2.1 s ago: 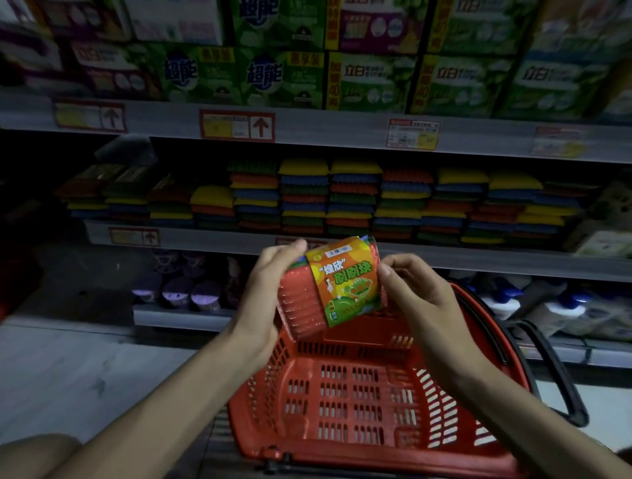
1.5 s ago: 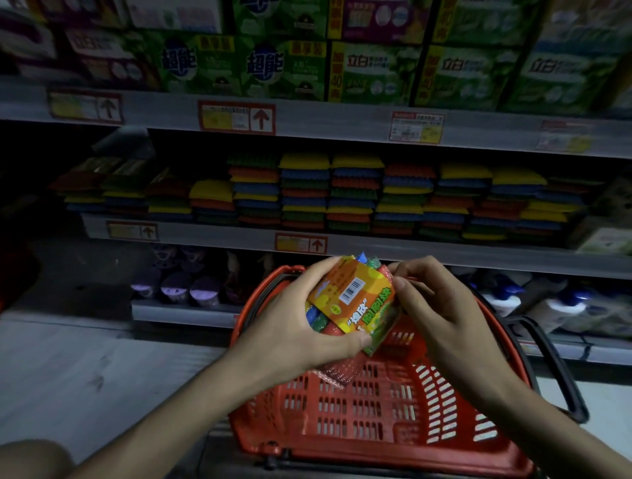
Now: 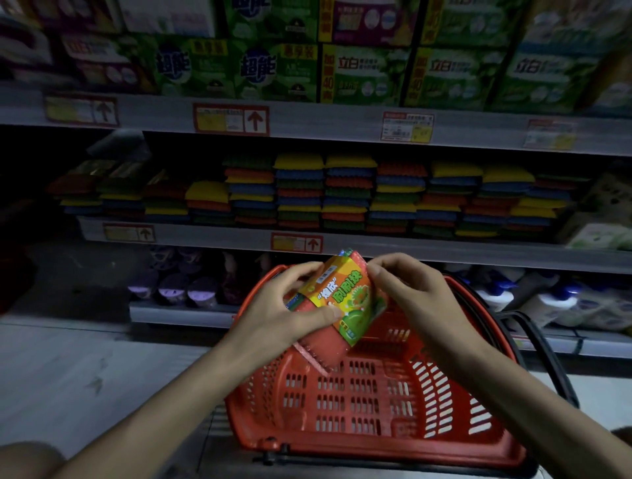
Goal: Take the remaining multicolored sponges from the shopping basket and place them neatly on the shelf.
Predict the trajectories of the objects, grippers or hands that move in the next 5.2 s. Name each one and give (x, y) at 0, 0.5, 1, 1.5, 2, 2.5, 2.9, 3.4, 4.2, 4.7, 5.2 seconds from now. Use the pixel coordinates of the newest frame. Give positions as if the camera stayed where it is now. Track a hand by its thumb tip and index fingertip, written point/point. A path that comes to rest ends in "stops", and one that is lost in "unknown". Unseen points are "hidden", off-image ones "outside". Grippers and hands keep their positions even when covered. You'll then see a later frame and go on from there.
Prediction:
multicolored sponge pack with yellow-green label: (336, 309) (327, 310) (333, 306) (293, 260) (181, 214) (152, 179) (173, 169) (182, 172) (199, 169) (196, 169) (191, 169)
left hand: (344, 316)/(330, 262) (340, 315)/(327, 262) (342, 309)/(329, 257) (291, 278)/(274, 240) (170, 218)/(174, 228) (129, 180)/(131, 191) (149, 194)/(153, 178) (182, 198)/(171, 199) (188, 195)/(176, 196) (187, 192)/(185, 196) (185, 195)/(171, 199)
right hand: (372, 267)/(364, 276) (366, 281)/(357, 284) (371, 275)/(362, 279) (342, 233)/(350, 212) (204, 241)/(210, 228) (169, 219)/(175, 189) (178, 200)/(203, 167) (206, 206)/(210, 178) (249, 195)/(253, 205) (253, 194)/(259, 205) (247, 204)/(271, 205)

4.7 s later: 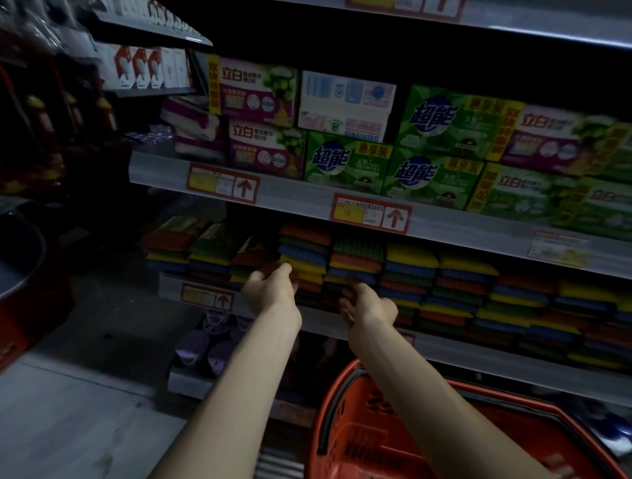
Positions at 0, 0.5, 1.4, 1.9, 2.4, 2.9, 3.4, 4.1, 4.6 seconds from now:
left hand: (287, 268)/(285, 273) (285, 272)/(276, 277) (282, 265)/(285, 271) (289, 276)/(281, 279) (289, 271)/(289, 274) (344, 294)/(351, 293) (351, 287)/(342, 292) (340, 282)/(343, 287) (357, 290)/(362, 295)
right hand: (352, 280)/(351, 291) (346, 290)/(366, 293) (318, 277)/(313, 285) (328, 282)/(327, 289) (328, 278)/(339, 288) (393, 305)/(395, 309) (410, 294)/(410, 304) (412, 296)/(415, 301) (414, 300)/(419, 306)

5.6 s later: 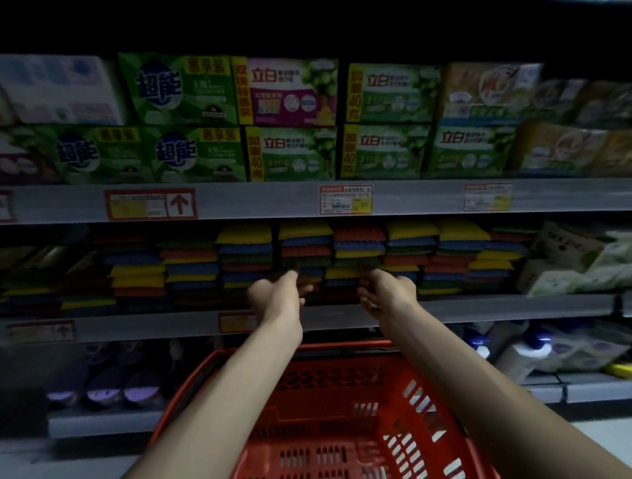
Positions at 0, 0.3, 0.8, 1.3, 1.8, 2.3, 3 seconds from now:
left hand: (287, 272)/(286, 282) (282, 274)/(277, 279) (356, 278)/(358, 285) (397, 273)/(399, 282) (390, 271)/(391, 278) (412, 271)/(416, 281) (442, 272)/(443, 279)
right hand: (365, 274)/(364, 279) (360, 273)/(359, 283) (405, 276)/(409, 274) (460, 270)/(455, 274) (463, 272)/(469, 275) (491, 269)/(496, 272) (497, 271)/(501, 268)

